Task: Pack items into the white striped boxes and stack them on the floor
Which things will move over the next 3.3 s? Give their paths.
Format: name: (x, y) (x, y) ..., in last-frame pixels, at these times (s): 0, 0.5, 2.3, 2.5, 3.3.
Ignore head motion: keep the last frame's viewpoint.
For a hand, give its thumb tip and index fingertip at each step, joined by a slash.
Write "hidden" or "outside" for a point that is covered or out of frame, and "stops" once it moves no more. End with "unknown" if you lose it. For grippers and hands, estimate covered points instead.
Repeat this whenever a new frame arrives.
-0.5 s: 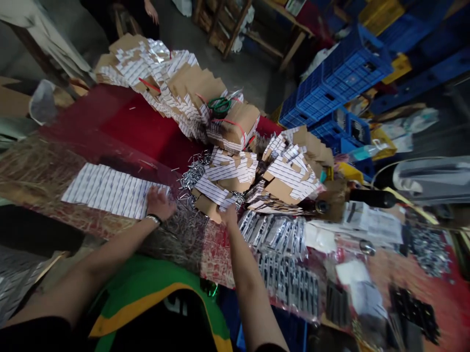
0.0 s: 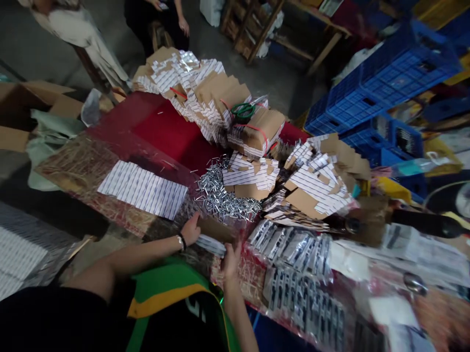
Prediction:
white striped box: (213, 237) (194, 262) (218, 240) (219, 242) (220, 250)
left hand: (201, 227)/(205, 218) (183, 254)/(187, 254) (204, 238)/(212, 227) (207, 238)/(214, 226) (214, 257)/(223, 245)
right hand: (229, 242)/(231, 232) (200, 263)/(201, 255) (231, 251)/(232, 250) unknown

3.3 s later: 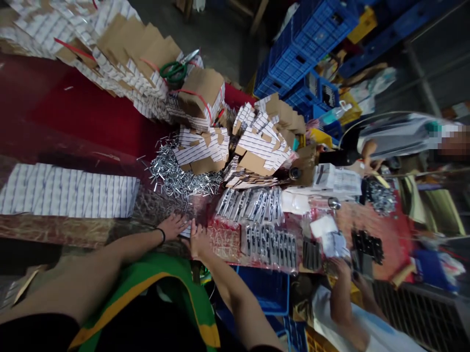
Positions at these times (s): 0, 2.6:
white striped box: (187, 231) outside
left hand: (183, 239)/(191, 225) outside
right hand: (184, 239)/(191, 221) outside/(17, 157)

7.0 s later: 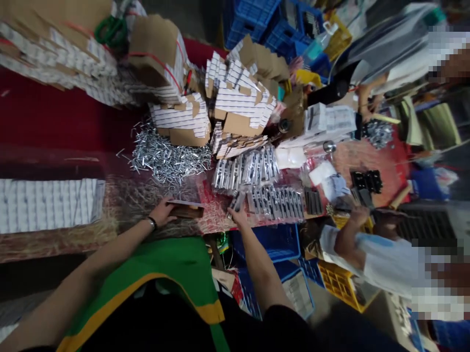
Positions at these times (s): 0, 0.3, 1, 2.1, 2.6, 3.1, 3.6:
white striped box: (185, 208) (175, 212) (178, 211) (99, 198) (107, 201) stops
white striped box: (181, 121) (181, 121) (181, 121) (181, 125) (182, 168) (156, 234) (173, 209)
left hand: (176, 218)/(175, 209) (165, 220)/(166, 210) (173, 224)/(175, 208) (109, 202)/(97, 193) (164, 164)/(165, 164) (141, 231)/(145, 224) (167, 209)/(164, 214)

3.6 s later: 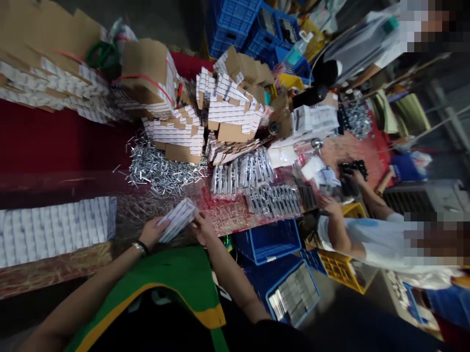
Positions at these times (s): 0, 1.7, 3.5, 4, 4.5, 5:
white striped box: (178, 220) (178, 216) outside outside outside hidden
white striped box: (175, 138) (175, 138) (176, 145) (154, 180) (157, 230) (153, 250)
left hand: (172, 221)/(169, 226) (169, 223)/(167, 209) outside (75, 200)/(59, 190) (141, 233)/(144, 219) (147, 252)/(153, 244)
right hand: (188, 213)/(188, 212) (191, 217)/(191, 210) (184, 153)/(204, 132) (167, 187)/(175, 171) (171, 226)/(168, 213) (164, 253)/(163, 239)

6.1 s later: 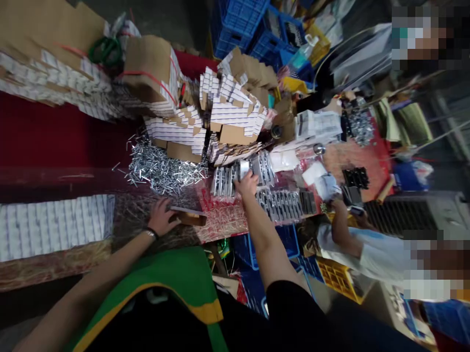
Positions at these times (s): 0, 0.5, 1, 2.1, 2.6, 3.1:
white striped box: (188, 216) (168, 217) (169, 226) outside outside outside
bagged metal hardware piece: (245, 171) (170, 219) hidden hidden hidden hidden
white striped box: (175, 138) (175, 138) (175, 138) (174, 142) (165, 172) (155, 235)
left hand: (175, 221)/(175, 215) (158, 227)/(160, 217) (160, 231)/(166, 215) (16, 242)/(4, 249) (41, 210)/(27, 202) (136, 236)/(139, 221)
right hand: (238, 181)/(246, 176) (182, 227)/(184, 219) unknown

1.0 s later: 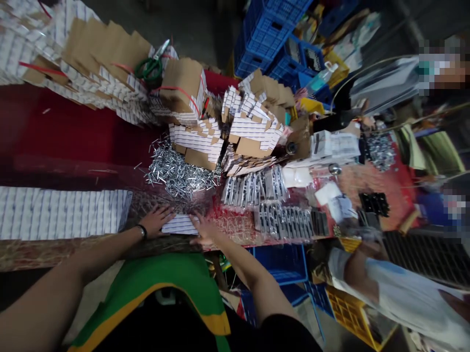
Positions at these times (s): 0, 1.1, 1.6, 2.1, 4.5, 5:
white striped box: (180, 225) (17, 214) outside stops
white striped box: (196, 147) (193, 146) (179, 173) (166, 232) (165, 218) (172, 226)
left hand: (170, 229)/(176, 214) (49, 219)/(38, 224) (73, 194)/(63, 185) (149, 230)/(152, 217) unknown

